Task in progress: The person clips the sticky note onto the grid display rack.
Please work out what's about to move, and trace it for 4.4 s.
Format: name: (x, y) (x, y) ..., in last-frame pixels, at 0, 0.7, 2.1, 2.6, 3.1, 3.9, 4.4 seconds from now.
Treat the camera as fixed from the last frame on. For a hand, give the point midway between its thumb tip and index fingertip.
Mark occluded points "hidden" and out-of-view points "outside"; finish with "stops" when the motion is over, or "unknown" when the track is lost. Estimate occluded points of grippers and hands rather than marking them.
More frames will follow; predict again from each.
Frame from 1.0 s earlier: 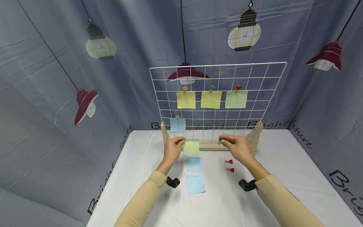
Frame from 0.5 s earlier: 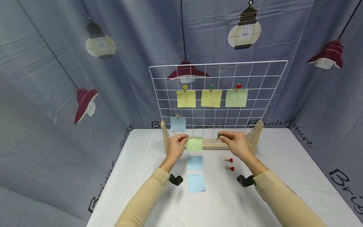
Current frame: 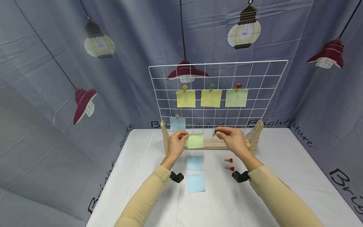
light green sticky note: (196, 141) (196, 137) (197, 128) stops
wooden clip with dark green heart: (214, 132) (207, 129) (204, 120) (202, 117) (201, 117) (199, 117) (198, 115)
left hand: (193, 134) (195, 130) (195, 121) stops
right hand: (221, 131) (214, 127) (209, 118) (208, 115) (207, 115) (204, 116) (202, 114)

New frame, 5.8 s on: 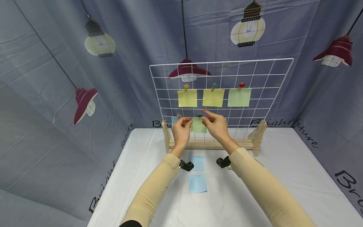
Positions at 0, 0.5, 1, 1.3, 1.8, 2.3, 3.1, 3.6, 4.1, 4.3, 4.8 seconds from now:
left hand: (196, 120) (196, 122) (197, 124) (197, 126) (198, 130) (199, 134) (193, 137) (191, 140) (191, 146) (191, 148) (193, 154)
right hand: (206, 113) (211, 116) (213, 120) (211, 123) (213, 130) (217, 135) (231, 137) (238, 140) (241, 143) (242, 144) (243, 147)

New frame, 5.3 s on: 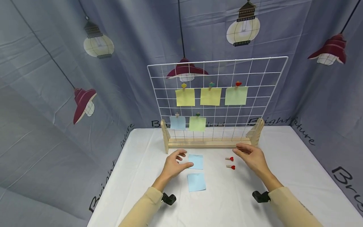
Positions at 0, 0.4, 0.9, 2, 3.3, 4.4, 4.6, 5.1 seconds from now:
left hand: (194, 158) (196, 164) (197, 169) (197, 174) (196, 175) (195, 172) stops
right hand: (240, 147) (240, 148) (239, 152) (237, 155) (236, 158) (237, 163) (237, 164) (237, 166)

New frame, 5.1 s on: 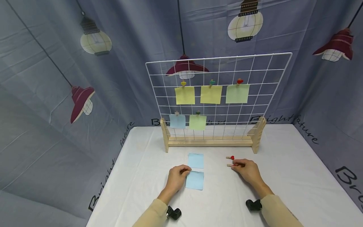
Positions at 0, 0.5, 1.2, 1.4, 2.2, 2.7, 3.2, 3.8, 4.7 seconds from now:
light blue sticky note: (195, 180) (195, 180) (196, 179) (196, 178) (196, 172) (195, 168) (197, 163) (198, 158) (202, 152)
wooden clip with red heart: (231, 165) (231, 166) (232, 165) (233, 164) (234, 160) (236, 155) (238, 151) (240, 147) (235, 141)
left hand: (195, 171) (195, 170) (195, 169) (195, 168) (196, 162) (195, 157) (196, 153) (198, 148) (202, 142)
right hand: (238, 165) (238, 167) (238, 164) (239, 164) (240, 161) (241, 154) (244, 150) (244, 144) (239, 140)

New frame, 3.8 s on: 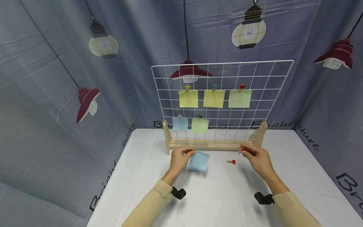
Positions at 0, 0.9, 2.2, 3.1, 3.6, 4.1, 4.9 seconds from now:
light blue sticky note: (200, 161) (204, 154) (217, 144) (218, 137) (219, 132) (221, 130) (221, 127)
wooden clip with red heart: (241, 151) (236, 145) (230, 141) (229, 133) (228, 129) (228, 124) (226, 118)
left hand: (200, 151) (204, 145) (215, 136) (216, 130) (218, 126) (219, 123) (219, 120)
right hand: (246, 148) (241, 143) (236, 139) (234, 131) (235, 126) (235, 122) (232, 116)

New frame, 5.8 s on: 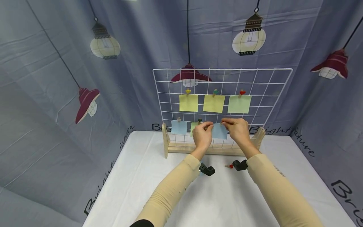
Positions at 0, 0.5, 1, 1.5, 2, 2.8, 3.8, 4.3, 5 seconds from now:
left hand: (218, 123) (218, 123) (218, 124) (217, 126) (216, 129) (210, 133) (205, 138) (199, 141) (192, 148)
right hand: (227, 120) (227, 120) (227, 120) (228, 120) (229, 122) (230, 129) (234, 138) (239, 141) (237, 144)

